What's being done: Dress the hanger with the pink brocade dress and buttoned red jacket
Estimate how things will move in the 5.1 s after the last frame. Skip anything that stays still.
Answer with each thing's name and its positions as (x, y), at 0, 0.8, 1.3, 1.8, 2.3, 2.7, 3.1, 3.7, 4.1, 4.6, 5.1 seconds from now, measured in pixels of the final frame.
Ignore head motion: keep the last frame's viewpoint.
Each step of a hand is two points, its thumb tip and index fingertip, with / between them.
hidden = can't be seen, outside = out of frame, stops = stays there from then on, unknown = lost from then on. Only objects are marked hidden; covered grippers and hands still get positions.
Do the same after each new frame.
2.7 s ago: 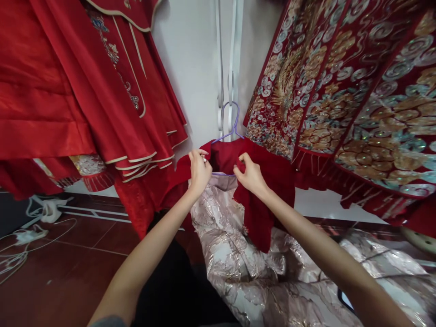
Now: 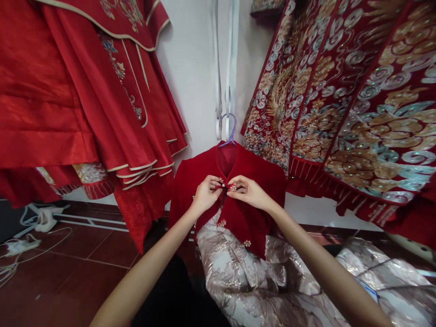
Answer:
red buttoned jacket: (238, 207) (232, 205) (231, 204) (232, 203) (232, 186) (234, 191) stops
left hand: (223, 190)/(220, 181) (221, 191)/(220, 185) (224, 188)/(224, 187) (224, 188)/(225, 189) (222, 196)/(225, 187) (207, 189)/(220, 186) (216, 195)/(222, 192) (203, 202)/(201, 196) (204, 201)/(201, 192) (203, 200)/(202, 192) (203, 196)/(203, 193)
right hand: (229, 193)/(230, 186) (231, 186)/(226, 182) (230, 184)/(225, 180) (227, 185)/(229, 177) (222, 207)/(231, 185) (240, 205)/(237, 186) (233, 219)/(228, 208) (214, 217)/(213, 209) (211, 200)/(209, 198) (208, 194)/(204, 193) (207, 193)/(203, 192)

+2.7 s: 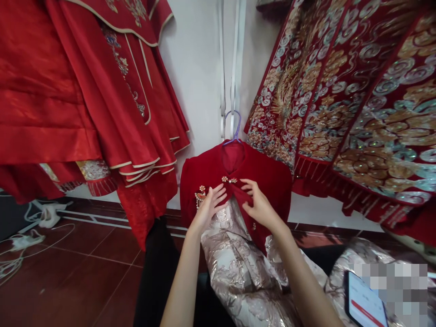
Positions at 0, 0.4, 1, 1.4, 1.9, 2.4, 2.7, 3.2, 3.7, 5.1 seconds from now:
left hand: (211, 187)/(224, 184) (220, 193)/(226, 190) (206, 200)/(204, 194) (207, 199)/(204, 190) (207, 198)/(205, 190) (206, 194)/(206, 191) (200, 200)/(200, 196) (202, 224)/(201, 218) (222, 246)/(223, 233) (214, 227)/(215, 223)
right hand: (245, 203)/(241, 184) (238, 217)/(233, 207) (218, 215)/(217, 207) (215, 198)/(212, 196) (211, 192)/(208, 191) (211, 191)/(207, 190) (225, 198)/(220, 196) (225, 227)/(224, 222) (238, 233)/(236, 228) (219, 222)/(216, 220)

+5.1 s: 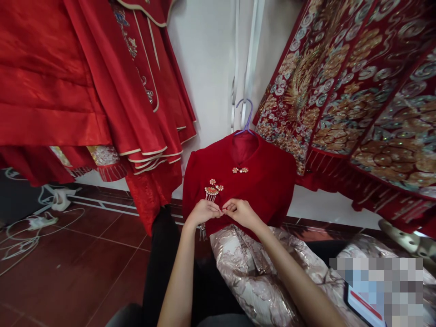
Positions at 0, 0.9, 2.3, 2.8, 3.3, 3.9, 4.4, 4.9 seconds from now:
red buttoned jacket: (242, 185) (240, 186) (242, 185) (242, 186) (247, 186) (248, 187) (265, 185) (247, 154)
left hand: (221, 216)/(221, 212) (205, 211)/(206, 205) (218, 195)/(218, 191) (219, 184)/(220, 182) (242, 173)/(243, 169) (247, 174)/(250, 174) (225, 167)/(223, 167) (210, 152)/(207, 152)
right hand: (225, 212)/(223, 210) (242, 195)/(240, 195) (234, 221)/(237, 216) (235, 223)/(238, 217) (252, 228)/(256, 220) (261, 197)/(261, 198) (240, 158)/(258, 154) (263, 156)/(280, 149)

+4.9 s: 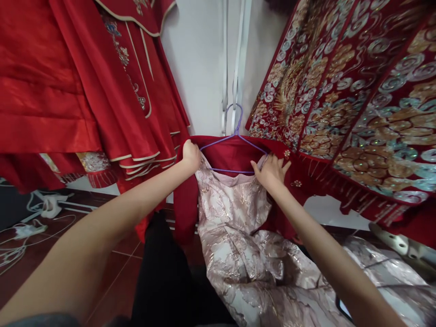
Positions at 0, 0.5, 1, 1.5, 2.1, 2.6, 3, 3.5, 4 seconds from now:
red buttoned jacket: (238, 159) (238, 165) (219, 184) (193, 209) stops
left hand: (202, 157)/(199, 158) (195, 162)/(194, 163) (190, 161)/(194, 163) (197, 158)/(196, 161) (182, 172)/(183, 175) (199, 179)/(200, 181) (203, 162)/(205, 165) stops
right hand: (253, 161)/(270, 154) (257, 159)/(276, 171) unknown

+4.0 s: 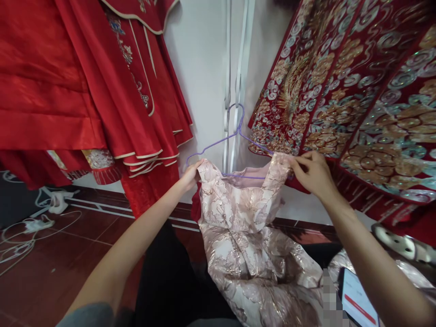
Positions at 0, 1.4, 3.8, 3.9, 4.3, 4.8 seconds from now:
red buttoned jacket: (196, 206) (196, 206) (188, 203) (187, 198) (188, 189) (233, 160)
left hand: (207, 160)/(208, 164) (203, 155)/(199, 149) (203, 177)/(202, 176) (201, 174)/(200, 173) (199, 164)/(197, 163) (192, 144)/(188, 143)

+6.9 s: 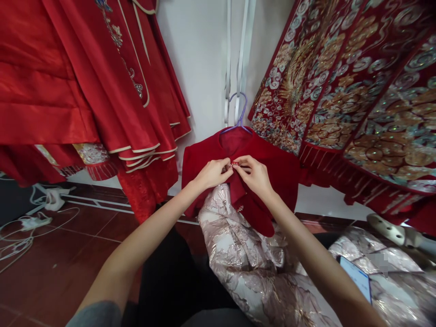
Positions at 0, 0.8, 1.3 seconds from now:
right hand: (237, 166)/(235, 163) (235, 169)/(236, 164) (234, 181)/(241, 167)

